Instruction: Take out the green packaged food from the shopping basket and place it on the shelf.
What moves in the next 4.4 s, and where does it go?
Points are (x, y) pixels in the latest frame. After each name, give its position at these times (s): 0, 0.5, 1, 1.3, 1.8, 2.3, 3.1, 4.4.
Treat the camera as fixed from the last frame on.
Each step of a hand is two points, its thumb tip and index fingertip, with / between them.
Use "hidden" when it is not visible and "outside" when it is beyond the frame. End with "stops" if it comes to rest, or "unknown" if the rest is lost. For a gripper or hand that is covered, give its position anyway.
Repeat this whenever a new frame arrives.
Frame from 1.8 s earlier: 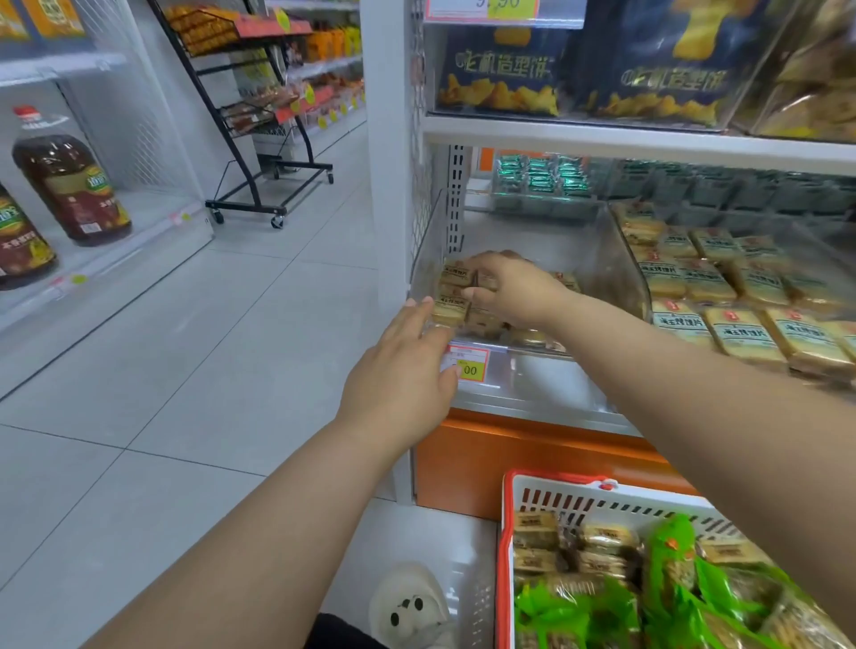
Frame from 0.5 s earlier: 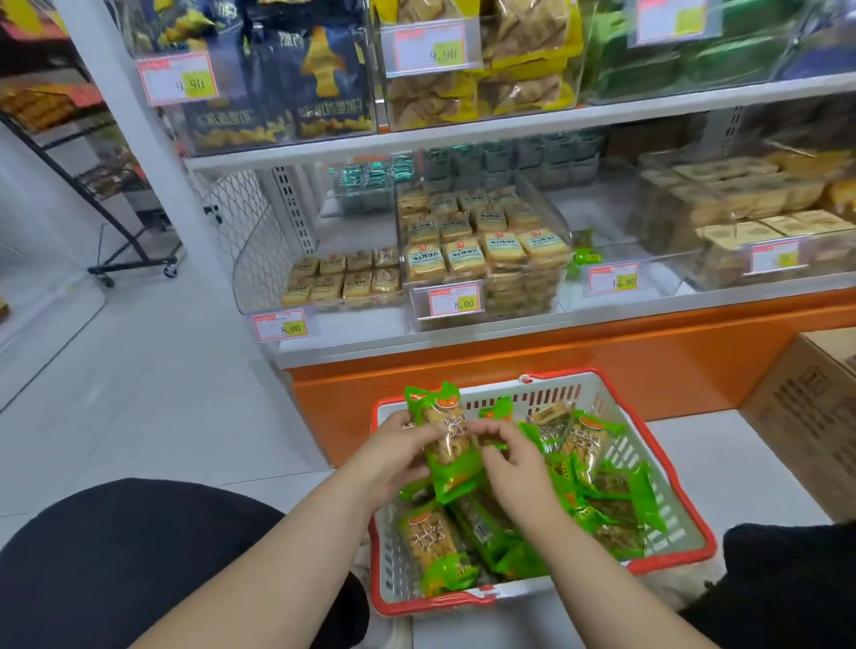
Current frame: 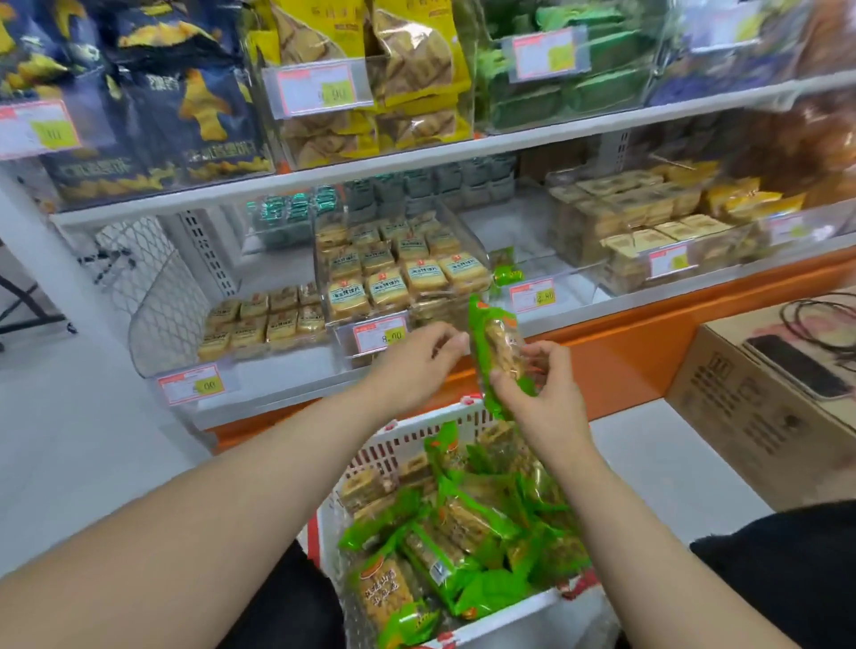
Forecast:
green snack packet: (500, 351) (555, 228) (542, 265) (534, 261) (519, 242) (527, 246) stops
green snack packet: hidden hidden hidden hidden hidden (469, 486) (460, 443) (509, 268)
left hand: (465, 333)/(459, 338) (493, 321)/(481, 274) (495, 305)/(484, 275) (492, 310)/(482, 279) (489, 314)/(481, 282) (478, 375)/(470, 356) (453, 429)/(444, 440) (472, 349)/(462, 317)
right hand: (489, 372)/(518, 349) (544, 229)/(574, 204) (537, 270)/(560, 245) (530, 275)/(548, 263) (505, 262)/(516, 256) (534, 287)/(530, 279) (474, 448)/(482, 439) (504, 281)/(513, 271)

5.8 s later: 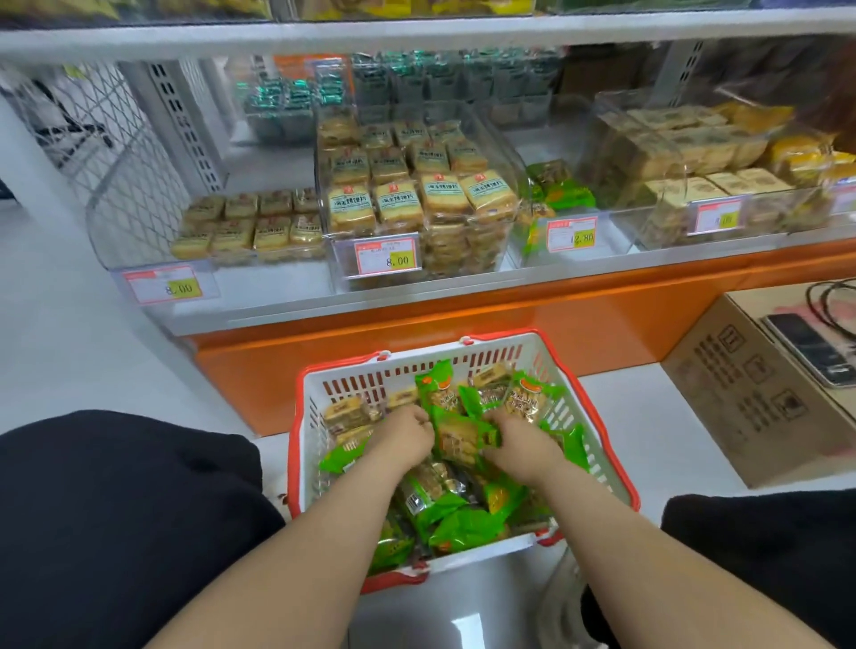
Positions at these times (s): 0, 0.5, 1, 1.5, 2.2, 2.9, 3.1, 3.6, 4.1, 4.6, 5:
green snack packet: (461, 438) (487, 329) (606, 193) (608, 185) (595, 217) (581, 212) stops
green snack packet: hidden (491, 471) (491, 471) (491, 471) (491, 471) (491, 471) (491, 471) (485, 455) (480, 424) (533, 283) (598, 204)
left hand: (429, 419)/(433, 423) (477, 331)/(449, 311) (628, 232)/(581, 145) (614, 206)/(598, 155) (607, 192)/(577, 208) (490, 403)/(482, 388) (475, 456)/(470, 434) (490, 491)/(464, 408) (483, 468)/(478, 391) (567, 314)/(544, 251) (628, 230)/(613, 168)
right hand: (482, 449)/(485, 415) (512, 335)/(509, 327) (616, 206)/(619, 198) (635, 232)/(627, 207) (606, 257)/(611, 225) (526, 373)/(526, 357) (525, 397)/(538, 365) (496, 412)/(481, 373) (468, 438)/(496, 411) (568, 244)/(563, 269) (630, 200)/(634, 205)

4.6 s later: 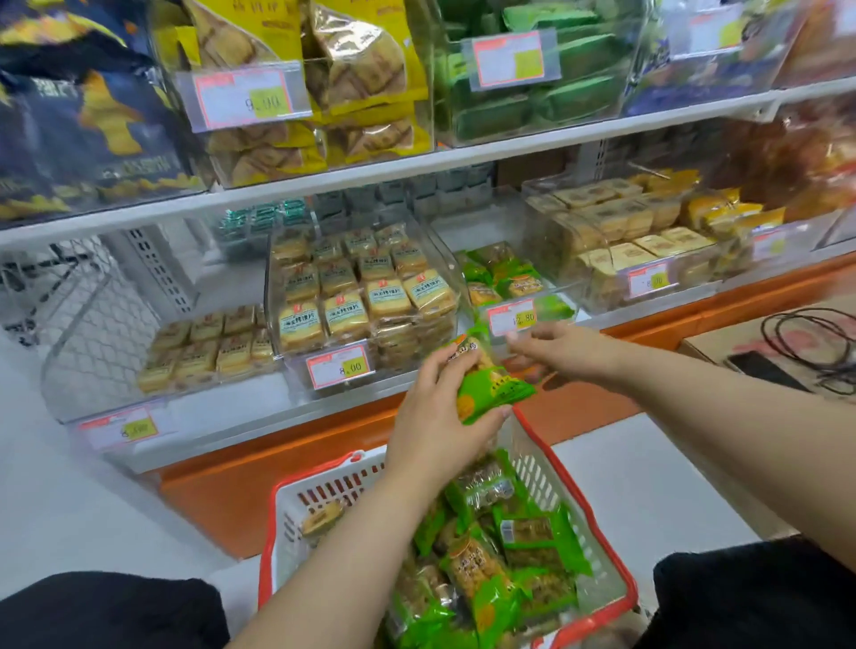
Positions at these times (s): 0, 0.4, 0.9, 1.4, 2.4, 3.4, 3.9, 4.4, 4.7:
green snack packet: (479, 373) (527, 291) (516, 226) (513, 248) (504, 243) stops
green snack packet: (479, 575) (479, 575) (479, 575) (479, 575) (479, 575) (432, 497) (453, 380) (505, 250) (468, 231)
left hand: (511, 405)/(481, 344) (554, 316)/(531, 261) (533, 239)/(511, 210) (512, 265)/(510, 233) (500, 412)/(504, 371) (443, 496)/(384, 447) (475, 380)/(415, 341) (445, 312)/(440, 270) (445, 307)/(439, 268)
right hand: (502, 334)/(506, 355) (562, 276)/(570, 277) (564, 270)/(574, 271) (566, 273)/(575, 264) (514, 421)/(522, 420) (452, 511)/(448, 495) (459, 439)/(465, 339) (508, 278)/(527, 242) (467, 248)/(484, 228)

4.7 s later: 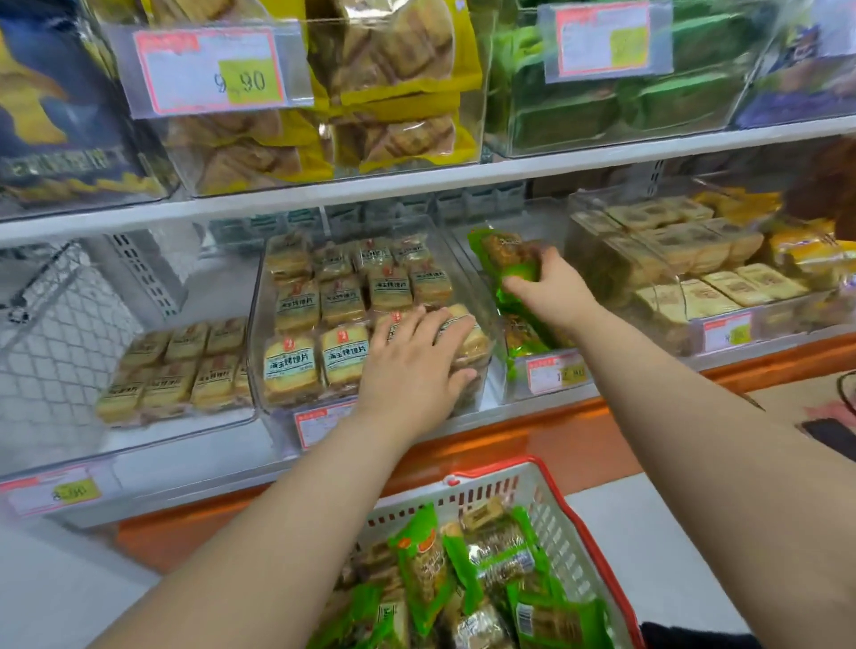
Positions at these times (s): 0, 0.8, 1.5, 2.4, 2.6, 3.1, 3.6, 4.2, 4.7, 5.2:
green snack packet: (507, 261) (488, 270) (496, 271) stops
green snack packet: hidden hidden hidden (378, 594) (387, 573) (586, 385) (528, 308) (519, 319) stops
left hand: (473, 360)/(468, 307) (470, 363)/(467, 310) (391, 625)/(392, 604) (395, 603)/(374, 583) (373, 569)/(375, 551) (447, 423)/(432, 353) (446, 440)/(433, 413) (433, 431)/(437, 416) (357, 648)/(377, 615) outside
right hand: (502, 280)/(524, 254) (493, 299)/(508, 269) (450, 590)/(451, 581) (458, 603)/(441, 591) (419, 593)/(431, 580) (582, 410)/(615, 392) (531, 296)/(559, 278) (544, 310)/(553, 299) (441, 614)/(433, 612) outside

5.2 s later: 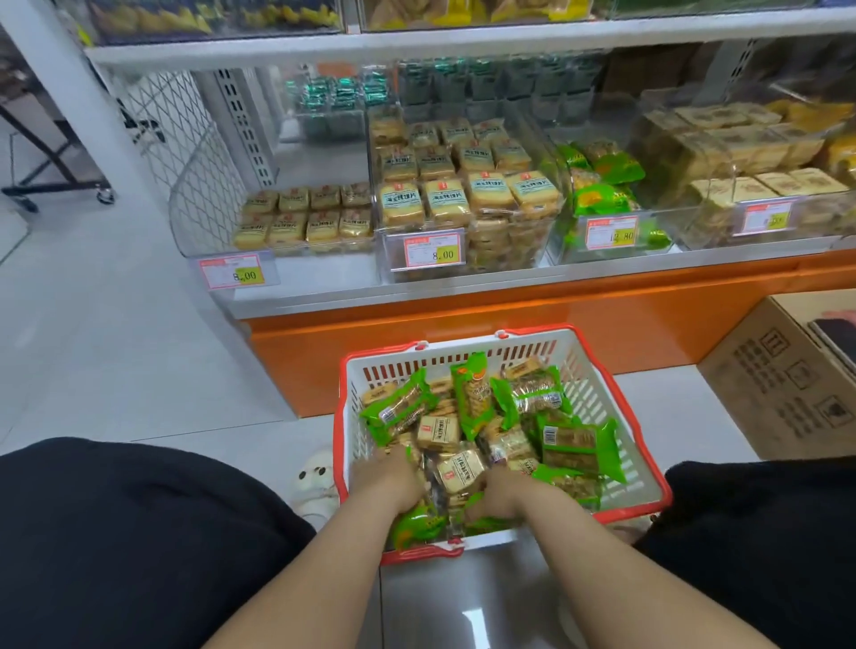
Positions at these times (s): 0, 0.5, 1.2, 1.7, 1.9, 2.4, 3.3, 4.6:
green snack packet: (479, 515) (480, 408) (548, 301) (632, 238) (690, 171) (637, 184) (645, 189) (645, 189)
green snack packet: (416, 522) (416, 522) (416, 522) (416, 522) (416, 522) (416, 522) (416, 522) (473, 366)
left hand: (424, 477)/(401, 449) (466, 404)/(455, 398) (544, 356)/(535, 330) (612, 277)/(604, 236) (574, 245)/(567, 202) (559, 265)/(559, 222) (502, 353)/(501, 340) (485, 333)/(468, 329)
right hand: (459, 512)/(477, 489) (511, 370)/(484, 399) (519, 321)/(551, 295) (614, 263)/(669, 225) (673, 190)/(714, 174) (627, 186)/(653, 176) (543, 343)/(537, 344) (489, 379)/(495, 360)

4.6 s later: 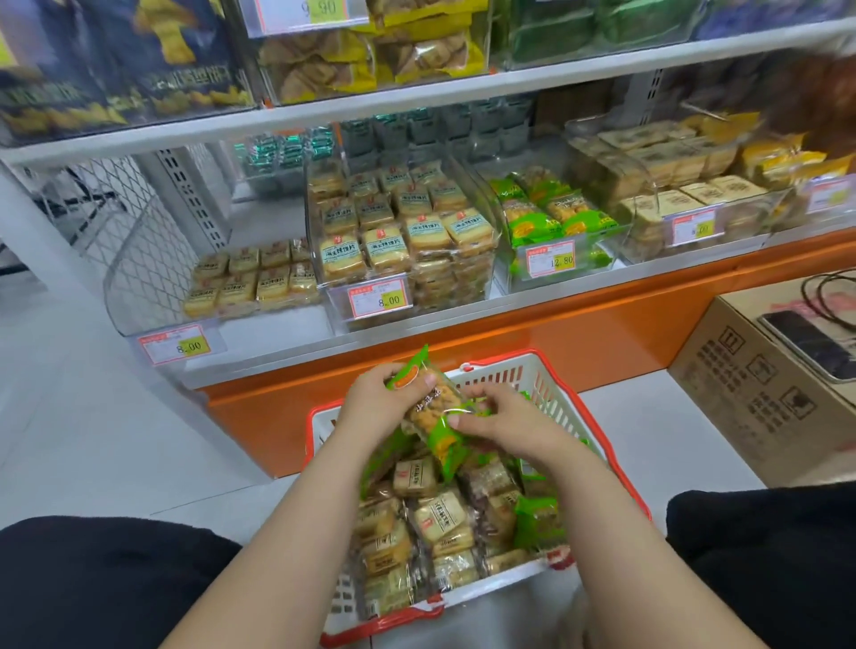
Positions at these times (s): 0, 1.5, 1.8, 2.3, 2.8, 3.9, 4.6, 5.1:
green snack packet: (431, 408) (488, 156) stops
green snack packet: hidden (447, 418) (447, 418) (447, 418) (449, 424) (406, 413) (565, 225) (564, 148)
left hand: (437, 374)/(421, 370) (470, 240)/(474, 225) (470, 241)/(475, 224) (474, 247)/(477, 217) (444, 421)/(444, 403) (374, 390)/(367, 380) (502, 218)/(486, 192) (490, 240)/(480, 214)
right hand: (445, 421)/(451, 399) (497, 154)/(507, 151) (501, 161)/(518, 142) (517, 171)/(541, 144) (488, 391)/(484, 381) (393, 443)/(413, 391) (545, 264)/(589, 226) (552, 165)/(599, 139)

